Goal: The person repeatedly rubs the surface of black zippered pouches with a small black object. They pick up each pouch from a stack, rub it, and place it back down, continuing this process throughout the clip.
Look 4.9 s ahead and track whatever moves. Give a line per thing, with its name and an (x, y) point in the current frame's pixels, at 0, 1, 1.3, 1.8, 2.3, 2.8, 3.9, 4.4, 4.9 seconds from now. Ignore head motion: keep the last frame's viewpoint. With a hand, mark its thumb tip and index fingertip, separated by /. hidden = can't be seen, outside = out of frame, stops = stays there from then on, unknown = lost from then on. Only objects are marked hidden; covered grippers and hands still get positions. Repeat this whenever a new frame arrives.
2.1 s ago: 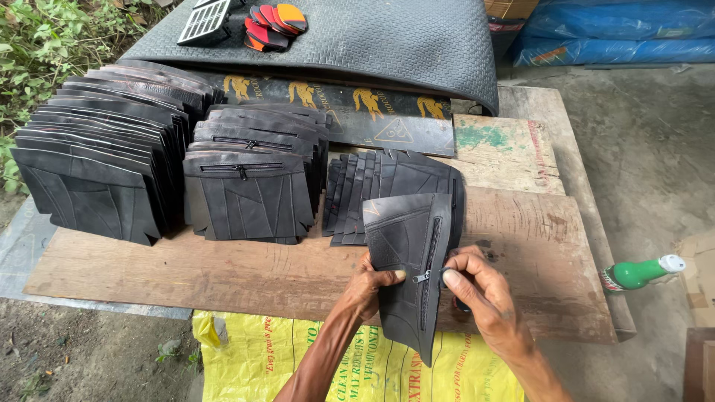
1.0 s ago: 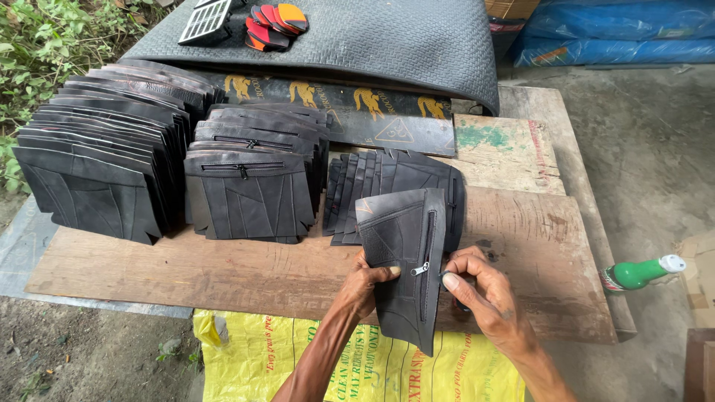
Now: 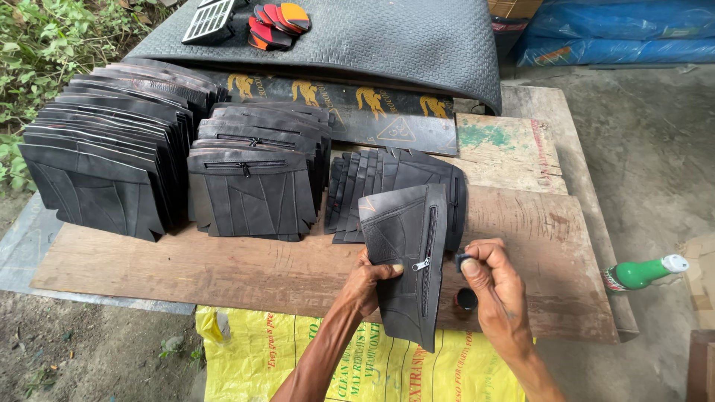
black zippered pouch with silver pull: (407, 259) (363, 254) (375, 254) (386, 254) (404, 261) (412, 275) (441, 201) (436, 200) (435, 208)
small black applicator pad: (463, 261) (460, 289) (467, 291) (470, 292) (449, 277) (458, 263) (494, 293) (473, 293) (468, 294)
left hand: (399, 270)/(399, 253) (358, 269)/(355, 252) (370, 267)/(368, 251) (380, 267)/(379, 254) (395, 269)/(394, 254) (403, 280)/(405, 257) (436, 198)/(422, 176) (429, 191)/(411, 173) (339, 210)/(321, 186)
right hand: (466, 263)/(463, 264) (461, 290)/(461, 283) (480, 298)/(470, 291) (482, 294)/(477, 287) (454, 280)/(452, 281) (462, 267)/(459, 266) (500, 298)/(504, 291) (482, 296)/(479, 291) (478, 300)/(475, 293)

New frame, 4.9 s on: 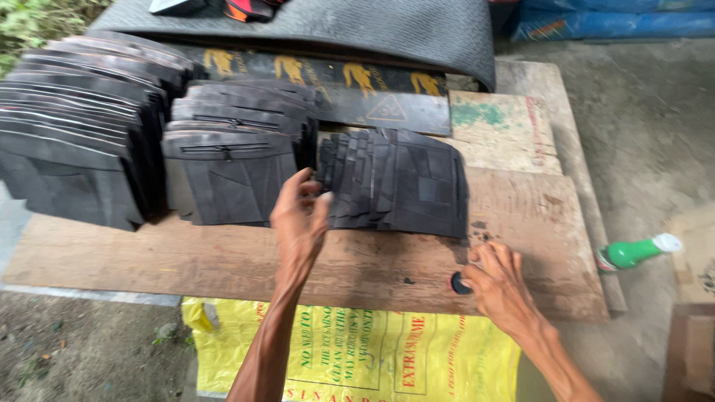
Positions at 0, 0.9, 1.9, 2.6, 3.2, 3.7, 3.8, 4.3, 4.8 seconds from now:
black zippered pouch with black pull: (229, 183) (247, 188) (307, 221) (380, 225) (376, 214) (388, 228) (388, 229) (389, 238) (384, 235)
small black applicator pad: (461, 279) (464, 285) (449, 282) (414, 273) (408, 313) (416, 262) (419, 253) (423, 246) (414, 260)
left hand: (326, 196)/(306, 170) (218, 218)/(164, 196) (299, 241)/(289, 214) (378, 240)/(375, 215) (375, 237)/(372, 215) (384, 248)/(381, 223) (384, 249)/(381, 223) stops
right hand: (471, 284)/(469, 278) (466, 288)/(468, 279) (454, 282)/(452, 276) (420, 277)/(414, 278) (415, 312)/(413, 312) (421, 267)/(417, 268) (422, 262)/(418, 264) (426, 254)/(422, 255) (419, 265)/(418, 264)

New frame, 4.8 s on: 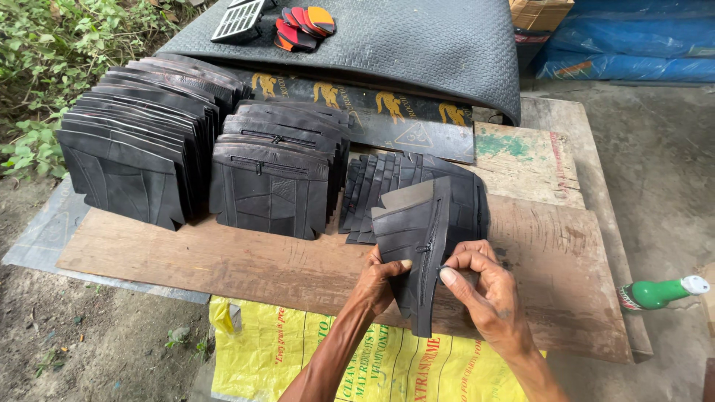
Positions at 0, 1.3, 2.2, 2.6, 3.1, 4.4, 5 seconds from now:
black zippered pouch with black pull: (411, 250) (426, 286) (428, 286) (423, 277) (407, 269) (422, 272) (427, 284)
small black applicator pad: (442, 271) (483, 225) (485, 227) (466, 249) (485, 305) (461, 276) (475, 259)
left hand: (408, 266)/(410, 242) (413, 295)/(419, 269) (411, 293)/(417, 266) (413, 286)/(417, 261) (400, 281)/(404, 262) (417, 284)/(420, 262) (414, 293)/(419, 269)
right hand: (447, 276)/(446, 275) (487, 228)/(482, 224) (489, 231)/(485, 227) (468, 255)/(463, 255) (501, 309)/(489, 300) (465, 280)/(460, 283) (479, 263)/(475, 266)

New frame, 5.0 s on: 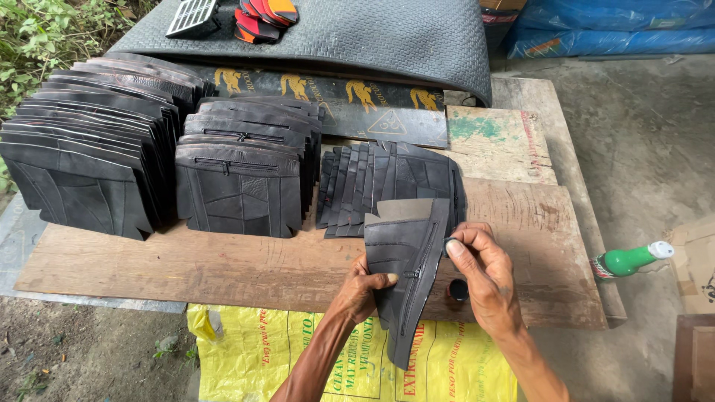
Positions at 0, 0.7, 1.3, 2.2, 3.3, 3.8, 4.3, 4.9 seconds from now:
black zippered pouch with black pull: (406, 271) (408, 285) (407, 271) (438, 197) (431, 200) stops
black zippered pouch with silver pull: (238, 193) (238, 193) (238, 193) (238, 193) (238, 193) (238, 193) (241, 195) (254, 220)
small black applicator pad: (449, 243) (468, 223) (450, 252) (496, 288) (462, 288) (462, 290) (466, 290) (469, 291)
left hand: (393, 281)/(397, 257) (391, 290)/(398, 263) (394, 280)/(397, 256) (418, 199)/(409, 173) (334, 217)/(324, 195) (233, 221)/(171, 204) (209, 222)/(163, 213) (241, 235)/(202, 238)
right hand: (453, 248)/(450, 251) (476, 225)/(468, 218) (454, 258)/(449, 250) (500, 290)/(495, 289) (468, 291)/(467, 286) (466, 293)/(469, 285) stops

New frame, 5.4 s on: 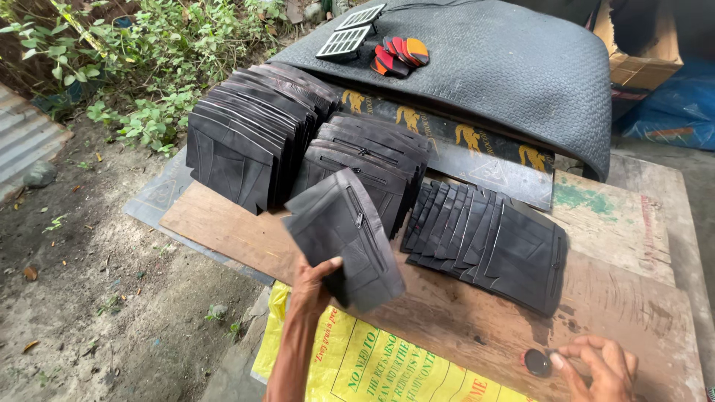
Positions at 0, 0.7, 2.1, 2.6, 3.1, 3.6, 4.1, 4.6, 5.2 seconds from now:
black zippered pouch with silver pull: (345, 241) (459, 275) (457, 271) (465, 288) (466, 289) (465, 294) (472, 319) (473, 338) (472, 333)
small black applicator pad: (552, 357) (499, 332) (493, 352) (507, 316) (503, 320) (508, 313) (528, 300) (559, 287) (547, 293)
left hand: (337, 263)/(327, 243) (455, 291)/(455, 267) (453, 292)/(455, 266) (459, 305)/(463, 281) (460, 308)/(464, 285) (461, 312)/(467, 289) (460, 332)/(468, 303) (458, 344)/(468, 315) (458, 339)/(468, 313)
right hand: (554, 360)/(562, 354) (509, 333)/(497, 331) (499, 355)/(492, 354) (514, 324)/(507, 321) (509, 325)/(502, 325) (512, 316)/(505, 315) (531, 303)/(527, 298) (568, 291)/(559, 281) (555, 299)/(545, 288)

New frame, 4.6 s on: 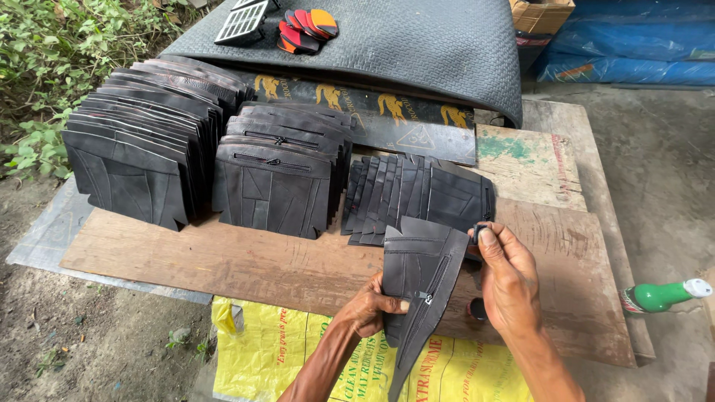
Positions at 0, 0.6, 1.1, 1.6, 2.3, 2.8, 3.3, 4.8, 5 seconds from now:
black zippered pouch with silver pull: (419, 298) (418, 294) (411, 276) (400, 254) (363, 221) (428, 167) (484, 205) (470, 210) (470, 210)
black zippered pouch: (273, 192) (273, 192) (273, 192) (273, 192) (273, 192) (273, 192) (273, 192) (272, 198) (271, 225)
small black applicator pad: (480, 233) (471, 241) (451, 272) (437, 297) hidden hidden hidden (486, 302) (486, 302)
left hand: (407, 307)/(413, 278) (406, 303)/(413, 277) (405, 290)/(410, 262) (395, 269)/(393, 249) (355, 242)/(350, 222) (403, 189)/(401, 164) (470, 197)/(456, 176) (234, 215)/(216, 205) (225, 235)/(220, 236)
right hand: (488, 236)/(480, 228) (478, 246)/(469, 237) (455, 275)/(448, 269) (440, 298)/(434, 302) (436, 268)/(441, 269) (438, 275)/(441, 268) (446, 272)/(449, 266) (490, 304)/(491, 301) (486, 304)/(490, 298)

